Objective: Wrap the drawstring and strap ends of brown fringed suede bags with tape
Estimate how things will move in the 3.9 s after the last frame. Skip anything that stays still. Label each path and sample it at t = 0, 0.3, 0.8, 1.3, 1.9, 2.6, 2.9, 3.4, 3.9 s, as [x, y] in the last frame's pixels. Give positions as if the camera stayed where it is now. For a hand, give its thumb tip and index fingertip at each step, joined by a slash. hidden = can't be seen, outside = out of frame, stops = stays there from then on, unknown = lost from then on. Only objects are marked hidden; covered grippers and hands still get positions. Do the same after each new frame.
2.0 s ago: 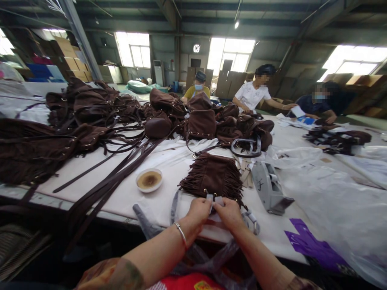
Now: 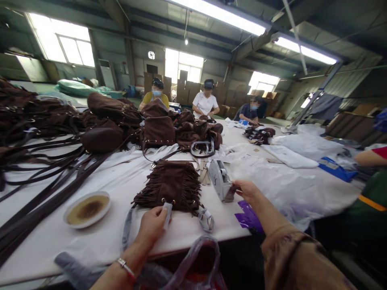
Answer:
left hand: [169, 208]/[170, 213] [169, 207]/[170, 213] [167, 208]/[170, 212] [165, 211]/[168, 216] [165, 211]/[167, 216] [164, 213]/[167, 215] [165, 215]/[163, 207] [165, 212]/[167, 214] [165, 209]/[169, 213]
right hand: [232, 182]/[232, 184] [239, 187]/[238, 188] [235, 199]/[237, 201] [164, 211]/[166, 215] [164, 208]/[169, 211] [166, 207]/[170, 211] [166, 208]/[169, 212] [170, 210]/[170, 211] [167, 209]/[172, 216]

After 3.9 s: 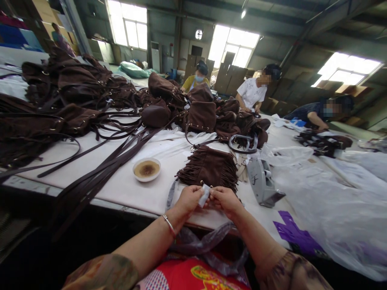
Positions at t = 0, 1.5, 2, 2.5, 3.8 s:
brown fringed suede bag: [210, 167] [220, 168] [215, 169] [208, 168] [214, 171]
left hand: [207, 189]/[208, 193] [206, 195]/[202, 195] [204, 198]/[204, 198] [201, 200]/[202, 201] [202, 197]/[205, 196]
right hand: [209, 190]/[211, 197] [287, 193]/[285, 196] [256, 203]/[256, 207] [202, 194]/[204, 200] [206, 196]/[208, 204]

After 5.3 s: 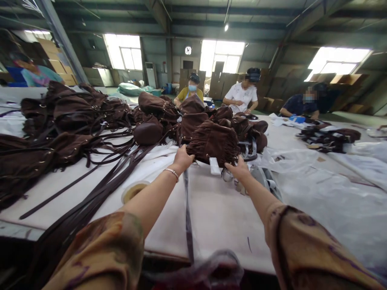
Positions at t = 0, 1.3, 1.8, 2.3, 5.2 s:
brown fringed suede bag: [213, 142] [210, 150] stops
long bag strap in translucent sleeve: [189, 238] [244, 253] [201, 257] [187, 240] [205, 222]
left hand: [194, 157]/[190, 150] [204, 236]/[212, 231] [184, 224]/[186, 229] [187, 268]/[188, 249] [193, 187]/[200, 193]
right hand: [226, 165]/[232, 158] [244, 213]/[239, 215] unknown

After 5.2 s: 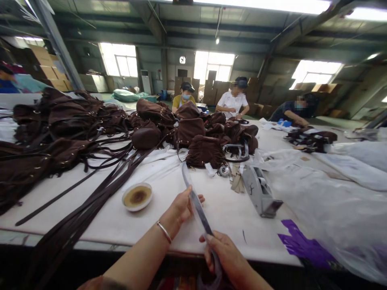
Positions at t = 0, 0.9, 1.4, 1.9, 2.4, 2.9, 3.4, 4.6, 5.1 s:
long bag strap in translucent sleeve: [203, 217] [226, 227] [226, 235] [212, 259] [218, 233] [221, 217] [225, 230] [221, 230] [220, 226]
left hand: [191, 185]/[197, 191] [172, 162]/[173, 164] [222, 229]/[220, 209] [191, 255]/[184, 260] [217, 240]/[218, 239] [219, 225]/[216, 213] [228, 235]/[214, 204] [181, 220]/[179, 220] [174, 188]/[175, 190]
right hand: [206, 232]/[201, 239] outside [237, 258]/[237, 269] [255, 268]/[263, 289] [225, 233]/[226, 239] [223, 218]/[224, 226] [217, 247]/[216, 243] unknown

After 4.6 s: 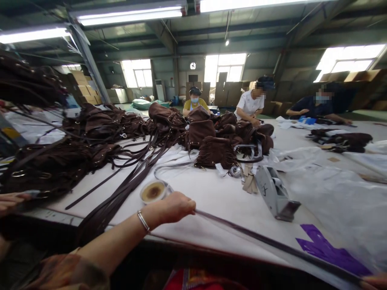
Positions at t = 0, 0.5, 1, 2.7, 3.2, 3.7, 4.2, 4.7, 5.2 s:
long bag strap in translucent sleeve: [230, 226] [231, 223] [274, 245] hidden [225, 221] [224, 216] [227, 218] [229, 216] [230, 210]
left hand: [192, 213]/[190, 214] [186, 185]/[187, 187] [268, 255]/[274, 230] unknown

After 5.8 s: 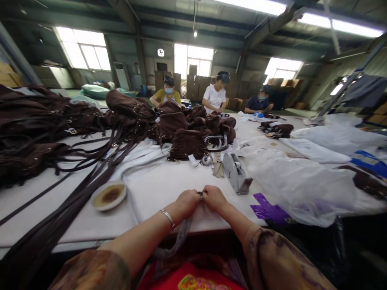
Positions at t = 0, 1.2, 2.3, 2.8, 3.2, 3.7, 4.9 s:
left hand: [196, 200]/[198, 203] [198, 201]/[198, 199] [197, 202]/[197, 200] [199, 210]/[202, 204] [199, 202]/[202, 201] [197, 203]/[199, 203] [201, 208]/[197, 206]

